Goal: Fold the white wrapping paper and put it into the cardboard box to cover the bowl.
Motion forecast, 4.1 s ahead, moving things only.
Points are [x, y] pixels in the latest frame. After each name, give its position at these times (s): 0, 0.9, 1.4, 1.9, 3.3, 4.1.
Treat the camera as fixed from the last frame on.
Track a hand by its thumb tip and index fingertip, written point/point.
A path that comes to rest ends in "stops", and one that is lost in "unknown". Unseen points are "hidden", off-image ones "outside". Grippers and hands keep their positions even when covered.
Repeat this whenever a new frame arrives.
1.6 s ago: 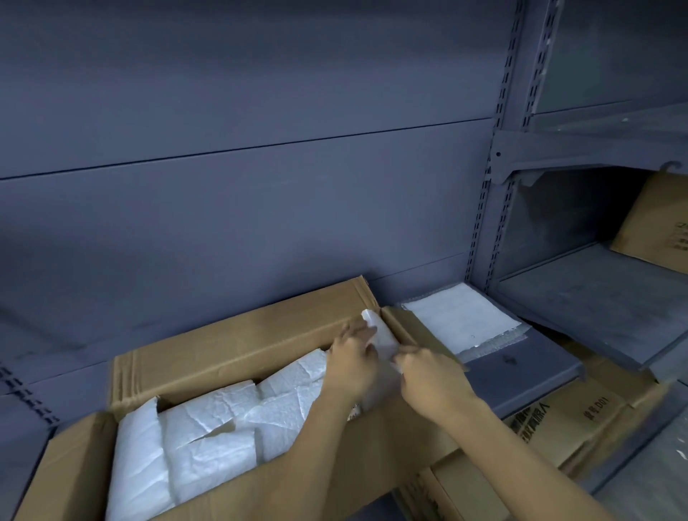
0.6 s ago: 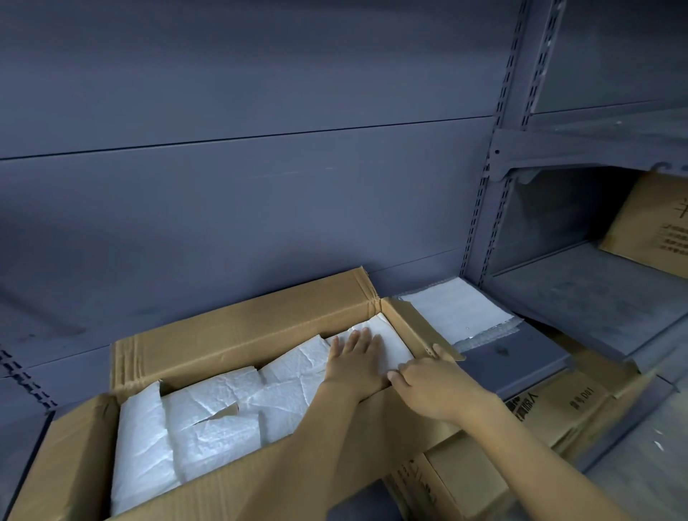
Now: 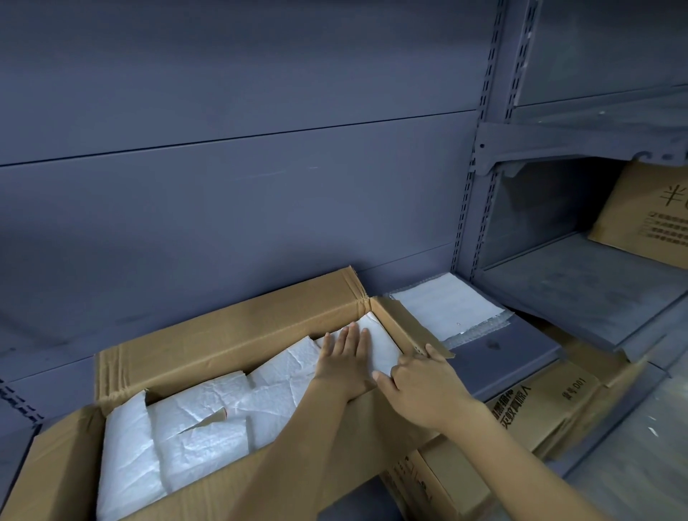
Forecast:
folded white wrapping paper: [378, 346] [347, 342] stops
left hand: [374, 365]/[362, 323] [419, 334]/[423, 336] [421, 333]/[417, 333] stops
right hand: [372, 366]/[394, 378] [389, 384]/[373, 365] [445, 334]/[430, 334] [431, 346]/[431, 341] [452, 356]/[434, 341] [455, 345]/[451, 339]

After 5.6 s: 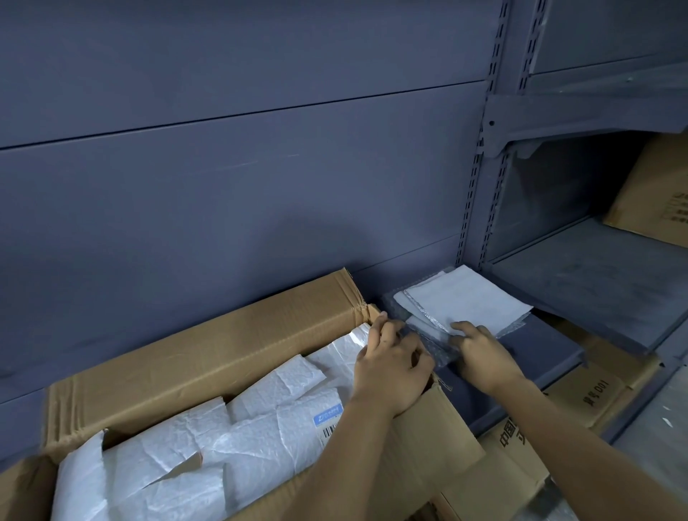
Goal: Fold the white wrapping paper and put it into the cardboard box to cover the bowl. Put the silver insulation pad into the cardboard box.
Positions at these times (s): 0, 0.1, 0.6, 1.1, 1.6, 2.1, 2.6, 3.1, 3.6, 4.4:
narrow silver insulation pad: hidden hidden hidden hidden [433, 323] [439, 329] [443, 333] [432, 296] [417, 274] [240, 350]
square silver insulation pad: [468, 303] [469, 303] [481, 301] [480, 299] [467, 295] [479, 295] [474, 298] [479, 294] [472, 287] [470, 337]
right hand: [465, 355]/[448, 338] [465, 352]/[447, 337] [447, 343]/[455, 334] [468, 337]/[464, 346] [466, 319]/[465, 324] [478, 323]/[476, 332] [468, 331]/[469, 341] [466, 322]/[468, 336] [448, 316]/[440, 312] [347, 302]/[333, 298]

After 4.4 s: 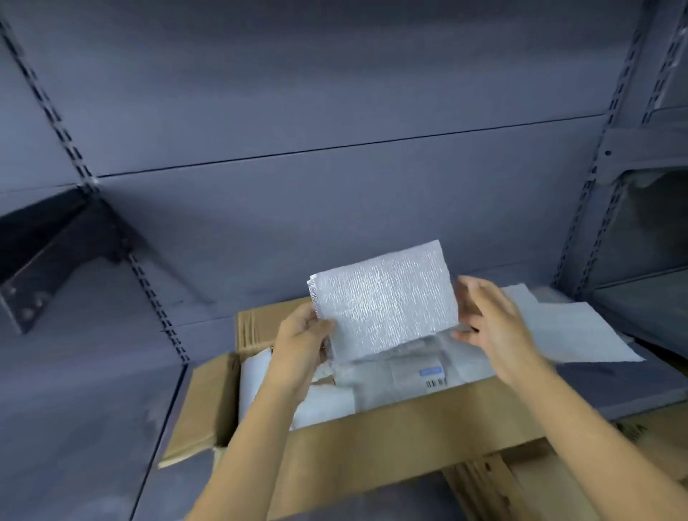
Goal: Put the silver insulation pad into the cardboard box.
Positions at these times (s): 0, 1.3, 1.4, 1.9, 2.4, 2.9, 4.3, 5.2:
narrow silver insulation pad: [384, 301] [310, 333] [316, 344] [302, 361] [303, 378] [310, 383] [294, 389] [294, 389]
narrow silver insulation pad: hidden [410, 330] [440, 321] [465, 349] [445, 320] [437, 315] [428, 336] [420, 366]
left hand: [331, 323]/[341, 311] [264, 364]/[251, 363] [258, 369]/[247, 367] [253, 348]/[254, 359] [259, 383]/[253, 370] [326, 393]/[312, 357] [351, 337]/[347, 323] [392, 381]/[392, 353]
right hand: [467, 279]/[453, 277] [459, 316]/[453, 302] [483, 317]/[473, 306] [498, 316]/[500, 318] [498, 304]/[496, 317] [478, 318]/[487, 317] [471, 324]/[465, 315] [450, 352]/[436, 330]

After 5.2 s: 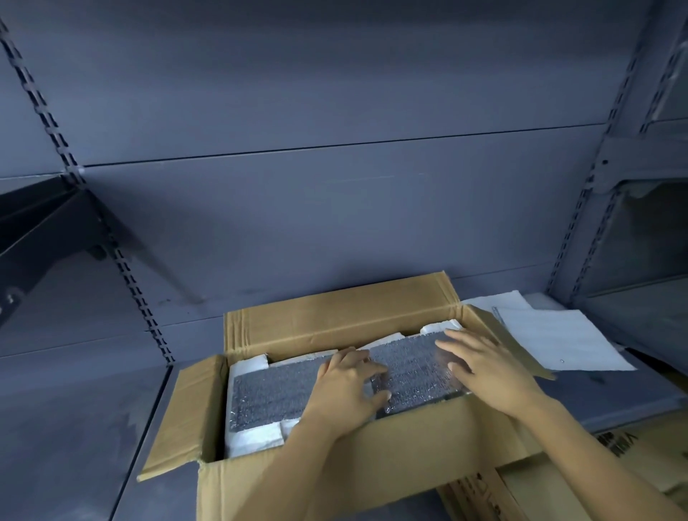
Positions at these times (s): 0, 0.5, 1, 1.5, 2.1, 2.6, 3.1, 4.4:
square silver insulation pad: [562, 339] [562, 339] [562, 339] [562, 339] [562, 339] [564, 336] [558, 337] [563, 281]
left hand: [388, 386]/[389, 357] [385, 394]/[390, 365] [397, 403]/[393, 365] [396, 396]/[389, 359] [531, 381]/[529, 356] [533, 378]/[527, 358] [532, 380]/[525, 360] [478, 321]/[454, 303]
right hand: [448, 358]/[433, 335] [445, 370]/[436, 344] [443, 368]/[428, 351] [438, 365]/[431, 342] [569, 378]/[565, 366] [531, 364]/[543, 345] [563, 366]/[555, 375] [627, 228]/[616, 231]

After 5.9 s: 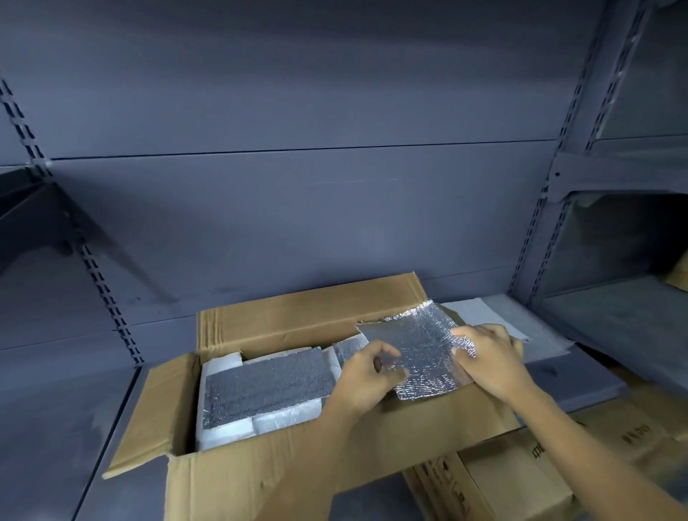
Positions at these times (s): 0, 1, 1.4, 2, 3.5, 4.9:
square silver insulation pad: [419, 350] [412, 342] [415, 343] [406, 347] [396, 345] [401, 350]
left hand: [410, 367]/[402, 356] [399, 370]/[406, 369] [393, 368]/[408, 367] [408, 379]/[414, 385] [411, 362]/[391, 327] [411, 346]/[383, 327]
right hand: [455, 343]/[449, 326] [455, 369]/[444, 368] [474, 363]/[472, 368] [465, 368]/[452, 376] [405, 352]/[403, 327] [399, 333]/[401, 321]

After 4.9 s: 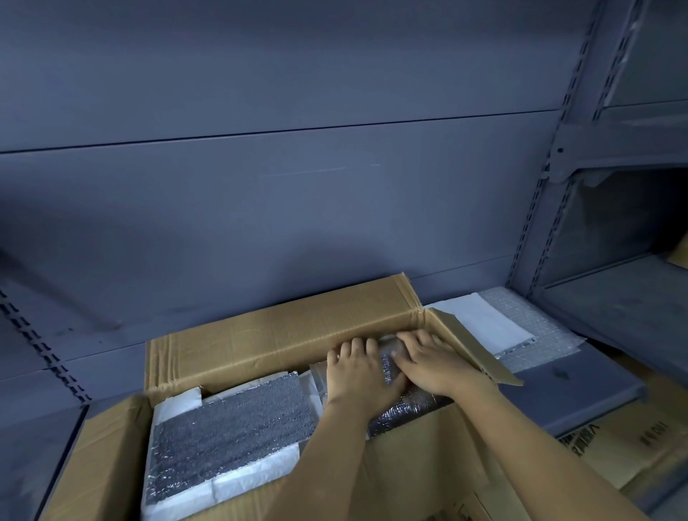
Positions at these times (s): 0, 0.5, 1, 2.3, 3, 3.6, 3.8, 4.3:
square silver insulation pad: [394, 381] [391, 380] [413, 387] stops
square silver insulation pad: [484, 324] [484, 324] [484, 324] [484, 324] [525, 308] [411, 301] [308, 357] [210, 414]
left hand: [406, 368]/[373, 341] [408, 366]/[372, 347] [424, 380]/[411, 352] [501, 381]/[473, 350] [501, 382]/[476, 350] [324, 381]/[344, 385] [194, 384]/[236, 399] [122, 444]/[108, 440]
right hand: [391, 347]/[393, 331] [390, 353]/[397, 335] [438, 352]/[421, 337] [480, 368]/[461, 357] [563, 299]/[563, 291] [464, 256]/[465, 251] [360, 301]/[363, 291] [243, 400]/[254, 342]

